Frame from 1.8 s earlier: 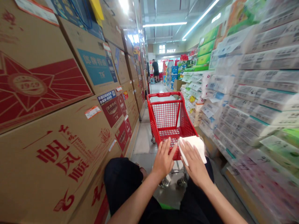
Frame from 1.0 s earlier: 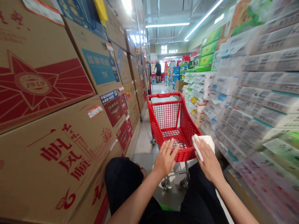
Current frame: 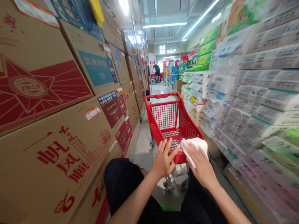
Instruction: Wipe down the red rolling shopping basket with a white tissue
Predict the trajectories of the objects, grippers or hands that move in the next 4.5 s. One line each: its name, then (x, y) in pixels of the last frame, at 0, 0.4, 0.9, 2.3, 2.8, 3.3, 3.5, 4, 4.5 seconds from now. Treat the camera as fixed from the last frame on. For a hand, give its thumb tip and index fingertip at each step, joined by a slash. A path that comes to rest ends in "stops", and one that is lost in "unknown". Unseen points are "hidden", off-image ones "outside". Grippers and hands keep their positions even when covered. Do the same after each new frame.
red rolling shopping basket: (171, 129) (172, 129) (172, 129) (168, 126) (167, 127) (166, 124) (166, 123) (162, 120) (162, 118)
white tissue: (195, 149) (197, 150) (199, 150) (199, 140) (198, 140) (196, 140) (193, 138) (192, 133) (192, 128)
left hand: (171, 160)/(179, 146) (173, 162)/(179, 145) (174, 160)/(179, 143) (175, 149)/(179, 134) (176, 150)/(182, 134) (175, 146)/(181, 130) (175, 145)/(180, 130) (177, 140)/(182, 126) (178, 136)/(185, 124)
right hand: (189, 159)/(185, 146) (188, 159)/(187, 145) (190, 157)/(189, 144) (193, 148)/(192, 136) (192, 147)/(192, 135) (190, 146)/(189, 134) (187, 147)/(186, 135) unknown

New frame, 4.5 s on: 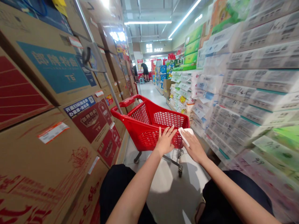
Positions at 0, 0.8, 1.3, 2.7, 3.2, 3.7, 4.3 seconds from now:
red rolling shopping basket: (152, 125) (153, 120) (155, 120) (161, 122) (164, 122) stops
white tissue: (186, 134) (186, 127) (185, 127) (199, 127) (202, 127) stops
left hand: (171, 144)/(177, 130) (169, 134)/(172, 122) (170, 134)/(172, 124) (178, 137)/(185, 126) (173, 136)/(177, 123) stops
right hand: (184, 142)/(181, 131) (180, 133)/(180, 122) (181, 135)/(180, 124) (193, 133)/(194, 122) (195, 133)/(197, 122) (194, 132)/(196, 122) (196, 133)/(199, 122)

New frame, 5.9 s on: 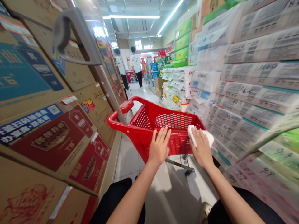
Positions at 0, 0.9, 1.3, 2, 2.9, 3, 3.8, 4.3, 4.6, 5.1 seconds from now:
red rolling shopping basket: (158, 130) (160, 129) (162, 129) (165, 129) (164, 129) stops
white tissue: (201, 136) (192, 138) (201, 139) (194, 147) (192, 146) (198, 143) (187, 149) (190, 153) (192, 146) (190, 147)
left hand: (167, 146)/(171, 130) (169, 147)/(171, 132) (169, 144)/(170, 130) (179, 143)/(171, 134) (179, 153)/(173, 136) (180, 153)/(173, 136) (176, 153)/(173, 137) (173, 155)/(172, 138) (170, 157)/(167, 139) (175, 154)/(167, 140)
right hand: (189, 141)/(191, 128) (186, 147)/(182, 134) (197, 142)/(192, 134) (193, 160)/(187, 145) (196, 159)/(183, 146) (199, 157)/(187, 142) (192, 164)/(178, 150) (184, 163)/(173, 153) (193, 158)/(180, 145) (191, 162)/(178, 148)

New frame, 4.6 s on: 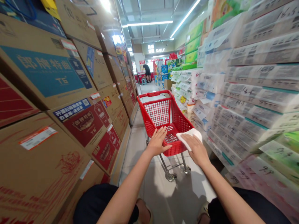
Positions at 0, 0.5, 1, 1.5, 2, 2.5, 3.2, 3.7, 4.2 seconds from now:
white tissue: (190, 138) (188, 139) (185, 144) (189, 137) (188, 137) (189, 135) (177, 143) (178, 142) (178, 139)
left hand: (170, 146)/(169, 132) (175, 145)/(169, 133) (171, 145)/(168, 130) (172, 145)/(168, 130) (171, 146)/(168, 132) (171, 148)/(169, 133) (169, 149)/(166, 135) (165, 149)/(167, 136) (160, 152)/(166, 139)
right hand: (190, 149)/(179, 136) (188, 151)/(177, 138) (180, 152)/(172, 142) (190, 149)/(181, 134) (191, 150)/(181, 135) (190, 147)/(181, 134) (179, 153)/(168, 142) (181, 152)/(173, 142) (181, 148)/(173, 139)

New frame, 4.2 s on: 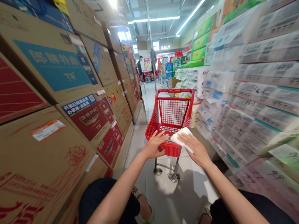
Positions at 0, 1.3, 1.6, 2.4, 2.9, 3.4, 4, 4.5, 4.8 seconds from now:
red rolling shopping basket: (171, 122) (166, 123) (165, 125) (173, 124) (175, 123) (176, 123) (175, 125) stops
white tissue: (183, 138) (176, 139) (160, 145) (179, 131) (173, 132) (183, 129) (179, 131) (178, 133) (181, 133)
left hand: (163, 151)/(170, 137) (169, 153)/(170, 143) (158, 159)/(157, 141) (159, 148)/(155, 132) (158, 146)/(154, 132) (157, 146)/(156, 132) (149, 139)/(148, 132) (163, 143)/(160, 132) (165, 146)/(162, 132)
right hand: (185, 147)/(178, 137) (174, 149)/(167, 141) (167, 158)/(153, 147) (182, 143)/(170, 129) (176, 144)/(164, 131) (185, 140)/(172, 128) (179, 139)/(168, 129) (184, 147)/(170, 132) (184, 147)/(171, 132)

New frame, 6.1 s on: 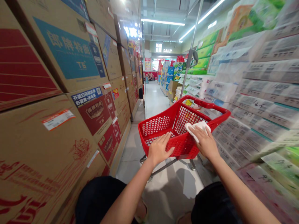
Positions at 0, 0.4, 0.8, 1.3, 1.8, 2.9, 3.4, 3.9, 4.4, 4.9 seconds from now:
white tissue: (198, 129) (182, 139) (187, 137) (195, 134) (195, 134) (199, 136) (193, 136) (192, 139) (188, 142) (187, 147)
left hand: (173, 148)/(171, 134) (172, 148)/(173, 134) (174, 148)/(175, 135) (176, 149)/(175, 135) (175, 151)/(176, 135) (175, 151)/(180, 142) (172, 151)/(173, 139) (175, 155)/(174, 140) stops
right hand: (198, 141)/(189, 128) (184, 152)/(173, 138) (190, 149)/(180, 135) (196, 147)/(186, 133) (194, 146)/(184, 132) (196, 145)/(188, 131) (195, 148)/(186, 133) (197, 152)/(187, 136) (196, 156)/(185, 141) (193, 161)/(181, 145)

